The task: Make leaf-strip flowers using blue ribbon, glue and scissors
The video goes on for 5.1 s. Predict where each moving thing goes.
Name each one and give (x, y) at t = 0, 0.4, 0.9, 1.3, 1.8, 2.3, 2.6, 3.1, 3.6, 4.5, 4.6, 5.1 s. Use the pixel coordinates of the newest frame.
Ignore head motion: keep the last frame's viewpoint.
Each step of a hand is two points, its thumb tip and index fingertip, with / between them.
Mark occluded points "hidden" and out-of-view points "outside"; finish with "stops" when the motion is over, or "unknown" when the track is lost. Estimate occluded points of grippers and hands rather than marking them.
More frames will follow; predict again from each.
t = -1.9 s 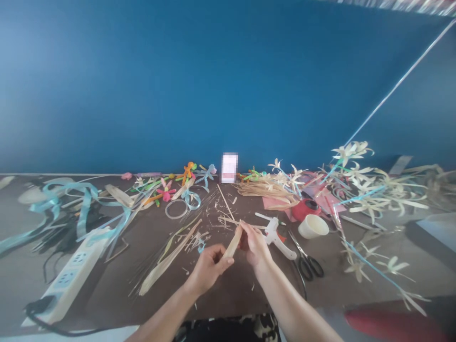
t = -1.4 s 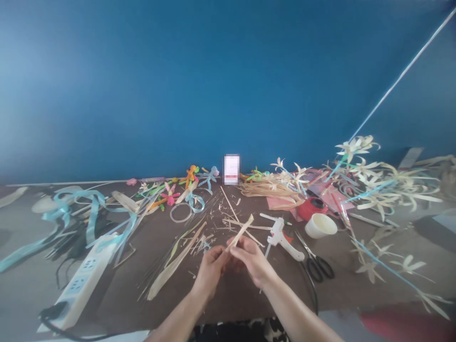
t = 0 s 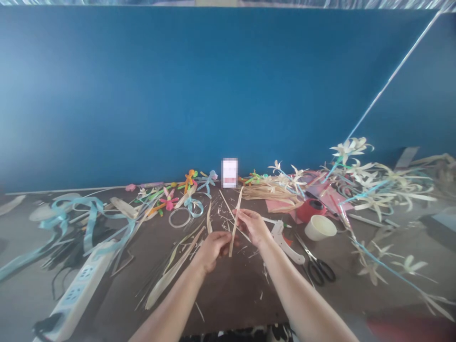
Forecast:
black-handled scissors: (316, 264) (316, 264) (316, 264) (316, 264) (316, 264) (316, 264) (316, 264) (316, 264) (326, 275) (246, 276) stops
long pale leaf strip: (236, 220) (233, 212) (232, 215) (234, 215) (222, 218) (231, 227) (227, 223) (218, 220) stops
left hand: (232, 234)/(238, 239) (229, 235)/(230, 243) (232, 242)/(232, 242) (232, 244)/(232, 249) (227, 240)/(229, 245) (227, 241)/(226, 246) (227, 244)/(227, 248) (217, 241)/(218, 237) (220, 238)/(221, 240) (221, 234)/(223, 238) (222, 234)/(224, 237) (225, 235)/(226, 238)
right hand: (238, 212)/(233, 212) (228, 229)/(230, 233) (231, 225)/(230, 234) (232, 224)/(230, 232) (228, 232)/(228, 238) (229, 237)/(230, 245) (229, 244)/(231, 250) (282, 255)/(279, 258) (334, 289)/(335, 289) (245, 287)/(251, 290) (245, 286)/(252, 290) (246, 285)/(255, 288)

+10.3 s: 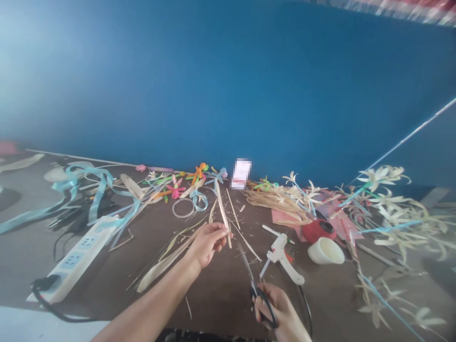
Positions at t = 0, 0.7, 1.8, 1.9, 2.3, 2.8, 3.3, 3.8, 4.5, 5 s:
black-handled scissors: (256, 289) (254, 279) (259, 282) (259, 282) (260, 282) (260, 279) (260, 275) (259, 275) (268, 264) (254, 268)
long pale leaf strip: (224, 215) (236, 222) (237, 223) (238, 223) (237, 222) (239, 221) (239, 221) (238, 221) (250, 222) (256, 225)
left hand: (229, 230)/(227, 233) (235, 243)/(234, 244) (236, 242)/(236, 246) (236, 242)/(235, 246) (236, 242)/(234, 247) (236, 242)/(233, 246) (235, 242)/(233, 246) (236, 239)/(234, 242) (230, 238)/(231, 235) (226, 231)/(225, 230)
right hand: (254, 295)/(256, 302) (251, 289)/(260, 293) (255, 290)/(266, 295) (255, 290)/(266, 295) (256, 287)/(264, 293) (257, 286)/(265, 290) (256, 280)/(264, 287) (253, 280)/(263, 287) (265, 270)/(270, 273) (249, 273)/(259, 278)

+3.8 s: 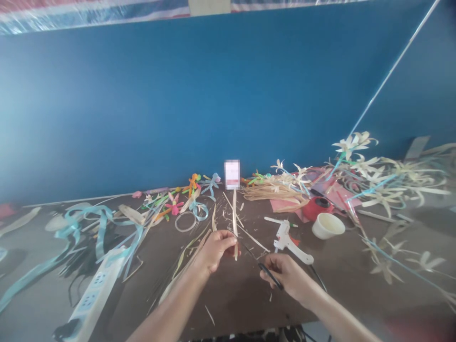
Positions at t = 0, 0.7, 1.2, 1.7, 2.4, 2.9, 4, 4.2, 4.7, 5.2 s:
black-handled scissors: (262, 267) (268, 255) (258, 262) (257, 264) (260, 256) (254, 246) (246, 277) (243, 285) stops
long pale leaf strip: (234, 221) (246, 220) (253, 220) (246, 232) (248, 234) (239, 227) (233, 235) (239, 240) (241, 249) (241, 251)
left hand: (236, 239)/(236, 242) (230, 240)/(232, 236) (226, 234)/(226, 233) (224, 233)/(223, 234) (225, 227)/(227, 228) (224, 218)/(224, 219) (234, 234)/(237, 239) (238, 240)/(241, 243) (240, 250)/(240, 246) (238, 249)/(239, 252)
right hand: (259, 273)/(271, 277) (267, 260)/(274, 262) (255, 267)/(266, 270) (254, 272)/(264, 273) (254, 258)/(263, 263) (246, 244)/(255, 252) (255, 280)/(256, 276) (250, 248)/(249, 248) (246, 254)/(251, 261) (245, 254)/(246, 258)

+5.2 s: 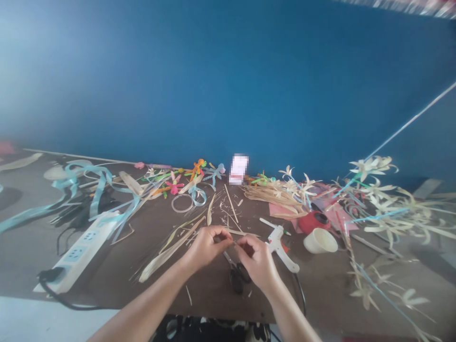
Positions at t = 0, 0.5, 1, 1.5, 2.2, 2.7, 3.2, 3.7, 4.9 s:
black-handled scissors: (236, 272) (236, 272) (236, 272) (236, 272) (236, 272) (236, 272) (241, 270) (250, 275) (250, 278)
long pale leaf strip: (234, 242) (232, 242) (232, 244) (231, 252) (231, 258) (226, 251) (222, 248) (226, 252) (221, 262)
left hand: (232, 240)/(232, 243) (228, 234)/(227, 241) (232, 243)/(233, 243) (229, 242)/(228, 243) (234, 251)/(237, 257) (227, 252)/(227, 258) (223, 249)/(224, 252) (226, 255)/(226, 256) (226, 261)/(227, 262)
right hand: (238, 246)/(238, 250) (237, 247)/(239, 255) (238, 248)/(238, 255) (235, 259)/(231, 263) (236, 248)/(238, 253) (245, 255)/(246, 257) (249, 281)/(250, 280) (248, 295)/(257, 282) (247, 287)/(253, 288)

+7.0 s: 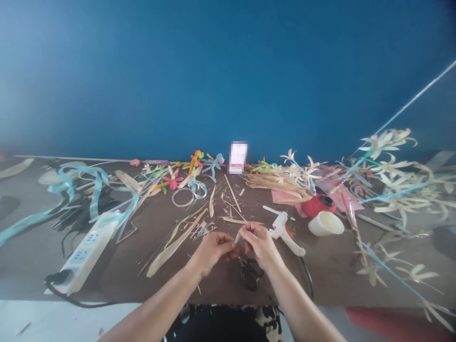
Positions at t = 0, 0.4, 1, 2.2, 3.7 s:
left hand: (236, 244)/(237, 248) (238, 242)/(238, 246) (235, 241)/(237, 243) (234, 239)/(234, 240) (232, 237)/(231, 239)

